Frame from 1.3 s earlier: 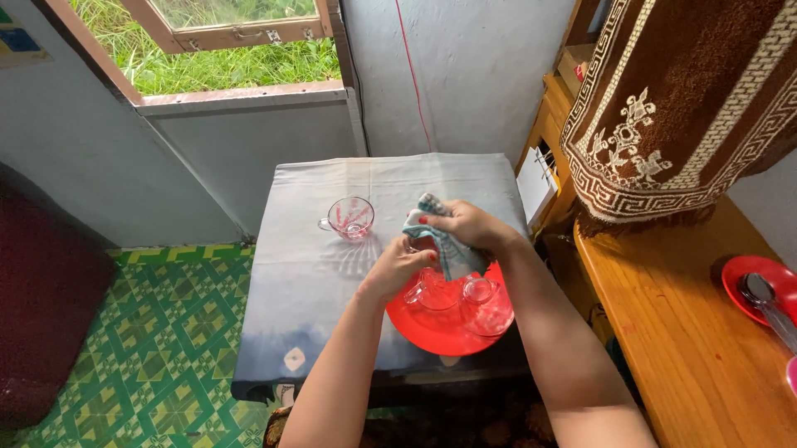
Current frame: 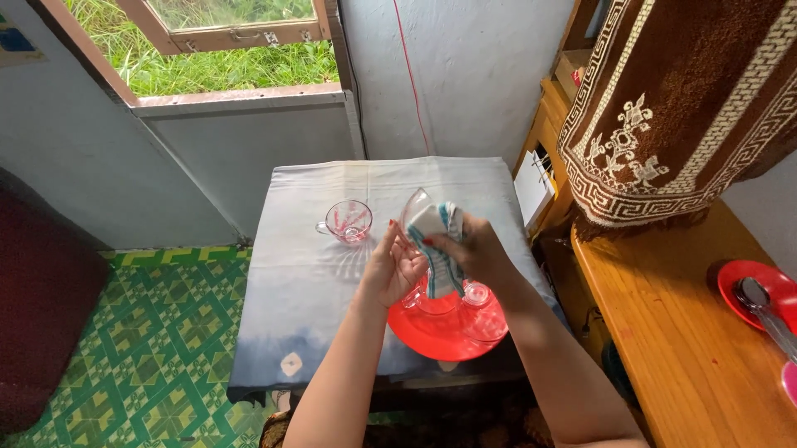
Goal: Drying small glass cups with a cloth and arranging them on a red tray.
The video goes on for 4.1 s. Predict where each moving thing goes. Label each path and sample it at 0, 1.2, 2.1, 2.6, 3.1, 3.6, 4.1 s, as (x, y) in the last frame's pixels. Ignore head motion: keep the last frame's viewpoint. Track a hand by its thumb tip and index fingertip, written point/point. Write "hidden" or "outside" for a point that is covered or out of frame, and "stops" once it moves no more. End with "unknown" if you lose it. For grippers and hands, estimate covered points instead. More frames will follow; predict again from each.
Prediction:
clear glass cup with handle: (416, 224) (412, 200) (412, 212) stops
white and teal checked cloth: (440, 249) (479, 224) (453, 226) (454, 228) (456, 228) (517, 276) (520, 298)
left hand: (392, 228)/(417, 230) (390, 198)/(398, 197) (399, 214)/(403, 227) (400, 223)/(406, 230) (399, 228)/(404, 234) (381, 263)/(386, 260) (384, 277)/(389, 267)
right hand: (426, 241)/(433, 236) (458, 188)/(458, 183) (427, 210)/(436, 210) (430, 214)/(439, 211) (433, 210)/(442, 208) (488, 253)/(496, 251) (492, 269)/(498, 269)

